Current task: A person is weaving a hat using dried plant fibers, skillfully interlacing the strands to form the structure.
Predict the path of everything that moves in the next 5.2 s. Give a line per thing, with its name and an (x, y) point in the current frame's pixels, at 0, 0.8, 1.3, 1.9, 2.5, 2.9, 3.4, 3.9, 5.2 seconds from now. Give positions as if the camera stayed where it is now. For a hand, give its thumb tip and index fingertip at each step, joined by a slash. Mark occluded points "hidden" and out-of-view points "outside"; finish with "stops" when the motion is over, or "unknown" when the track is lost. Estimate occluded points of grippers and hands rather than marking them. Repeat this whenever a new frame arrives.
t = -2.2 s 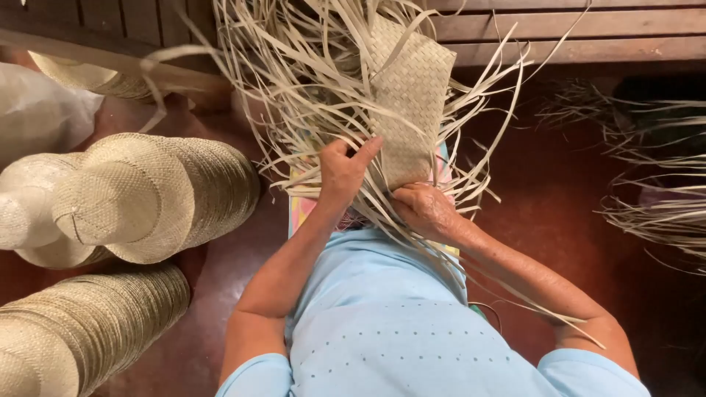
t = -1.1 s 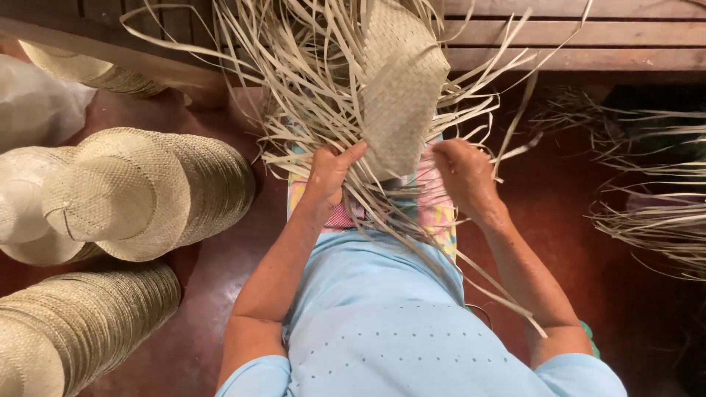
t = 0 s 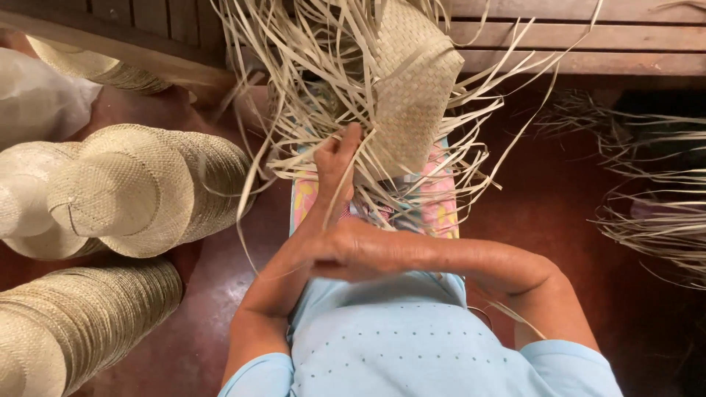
left hand: (356, 133)/(356, 149) (353, 148)/(348, 149) (354, 154)/(352, 160) (350, 154)/(351, 152) (352, 158)/(354, 169) (359, 152)/(360, 153) (360, 150)/(362, 150) (356, 157)/(355, 159) (363, 146)/(355, 162)
right hand: (311, 272)/(294, 264) (372, 162)/(383, 171) (349, 158)/(347, 150) (351, 150)/(350, 154) (364, 170)/(357, 167) (378, 176)/(364, 168) (377, 176)/(372, 176) (360, 156)/(332, 153) (385, 169)/(394, 175)

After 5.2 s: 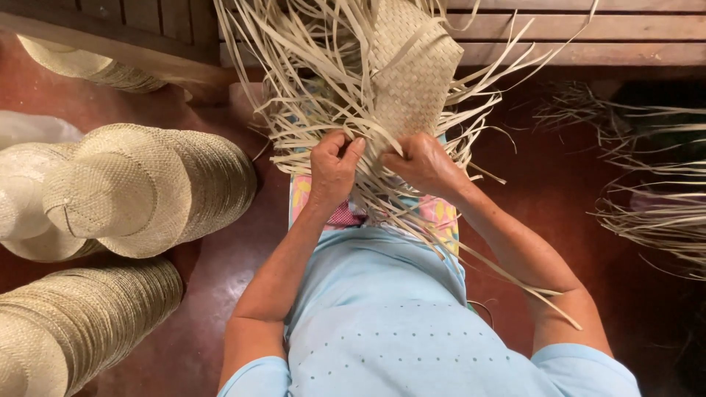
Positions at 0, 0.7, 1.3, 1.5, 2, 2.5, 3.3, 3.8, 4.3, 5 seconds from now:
left hand: (360, 140)/(353, 157) (368, 142)/(359, 157) (366, 147)/(359, 158) (366, 142)/(360, 155) (369, 130)/(355, 152) (368, 130)/(350, 151) (366, 134)/(368, 139) (360, 126)/(357, 150) (376, 129)/(369, 141) (262, 51)/(270, 70)
right hand: (383, 163)/(392, 169) (374, 160)/(380, 165) (357, 143)/(371, 147) (367, 133)/(380, 140) (376, 160)/(385, 157) (380, 158)/(391, 160) (365, 127)/(368, 128) (380, 155)/(382, 151) (471, 147)/(480, 120) (414, 184)/(418, 189)

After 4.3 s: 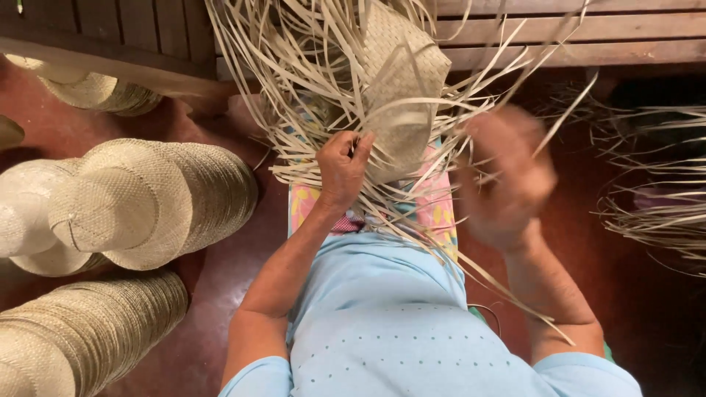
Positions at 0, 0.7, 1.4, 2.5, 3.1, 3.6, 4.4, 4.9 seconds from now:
partly woven straw hat with loose strands: (397, 95) (396, 98) (401, 96) (380, 104) (380, 94) (378, 86) (401, 75) (397, 92)
left hand: (372, 136)/(366, 147) (258, 62)/(266, 81) (366, 134)/(342, 162) (350, 170)/(345, 172) (325, 78)/(303, 10) (319, 2)/outside outside (364, 155)/(352, 176)
right hand: (464, 153)/(472, 126) (413, 188)/(417, 193) (439, 184)/(445, 179) (398, 103)/(401, 74) (386, 153)/(395, 123) (387, 151)/(394, 125) (436, 90)/(439, 68) (429, 92)/(433, 67)

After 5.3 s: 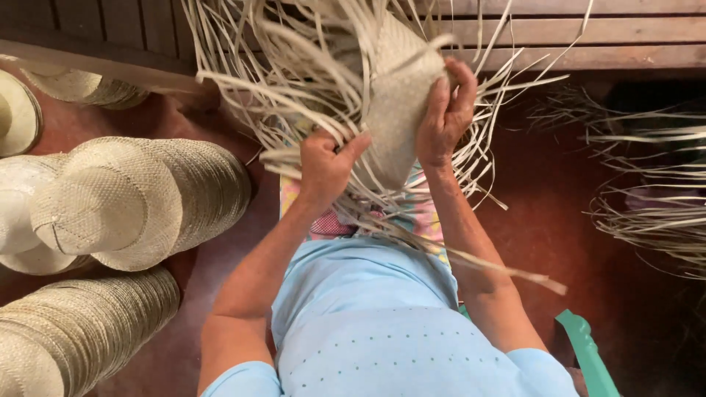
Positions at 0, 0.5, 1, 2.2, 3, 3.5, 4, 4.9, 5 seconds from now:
partly woven straw hat with loose strands: (395, 99) (391, 106) (383, 108) (389, 106) (381, 106) stops
left hand: (368, 138)/(329, 163) (351, 145)/(335, 167) (348, 144)/(338, 177) (338, 145)/(333, 147) (324, 162)/(323, 168) (329, 169)/(324, 173) (331, 165)/(330, 168) stops
right hand: (441, 82)/(445, 65) (412, 135)/(410, 126) (364, 168)/(361, 165) (302, 218)/(299, 209) (339, 176)/(356, 192) (350, 180)/(351, 167) (324, 166)/(321, 162) (325, 163)/(323, 166) (332, 172)/(327, 171)

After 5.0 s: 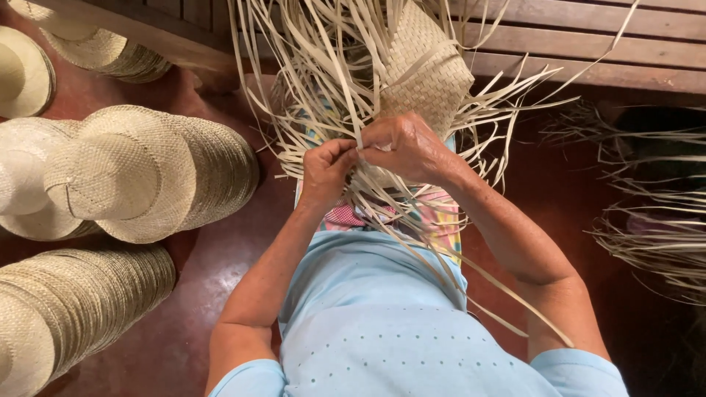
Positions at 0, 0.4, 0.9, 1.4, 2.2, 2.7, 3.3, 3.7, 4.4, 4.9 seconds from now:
left hand: (359, 151)/(362, 149) (357, 152)/(358, 158) (365, 152)/(366, 156) (361, 148)/(364, 151) (363, 155)/(361, 150) (363, 148)/(364, 144) (353, 149)/(352, 164) (359, 144)/(357, 150) (366, 144)/(358, 164) (368, 146)/(351, 169)
right hand: (363, 155)/(357, 153) (365, 167)/(357, 168) (377, 177)/(377, 174) (387, 169)/(380, 172) (373, 145)/(364, 141) (373, 172)/(374, 167) (369, 133)/(361, 119) (367, 143)/(372, 142) (379, 173)/(382, 174) (396, 165)/(398, 157)

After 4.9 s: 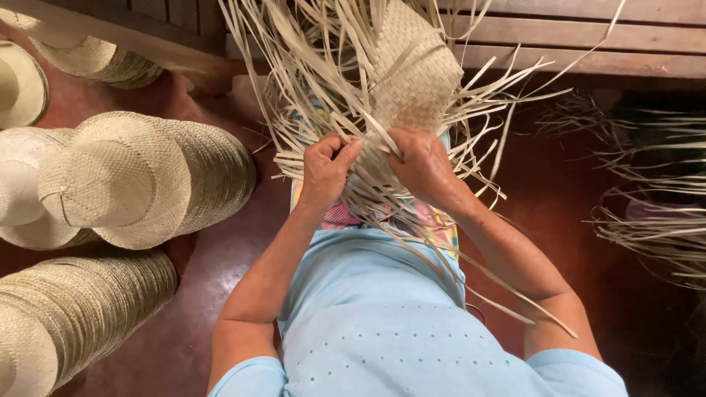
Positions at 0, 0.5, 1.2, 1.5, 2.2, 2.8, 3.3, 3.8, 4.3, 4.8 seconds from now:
left hand: (360, 142)/(343, 167) (356, 144)/(344, 166) (360, 148)/(348, 165) (361, 147)/(344, 164) (363, 141)/(348, 164) (362, 143)/(352, 160) (362, 145)/(356, 166) (360, 141)/(346, 164) (370, 140)/(364, 150) (373, 133)/(370, 145)
right hand: (390, 161)/(390, 153) (381, 170)/(378, 174) (361, 131)/(362, 137) (358, 140)/(362, 141) (397, 159)/(409, 152) (386, 152)/(386, 156) (376, 133)/(386, 143) (387, 155)/(387, 153) (475, 133)/(480, 125) (384, 193)/(397, 145)

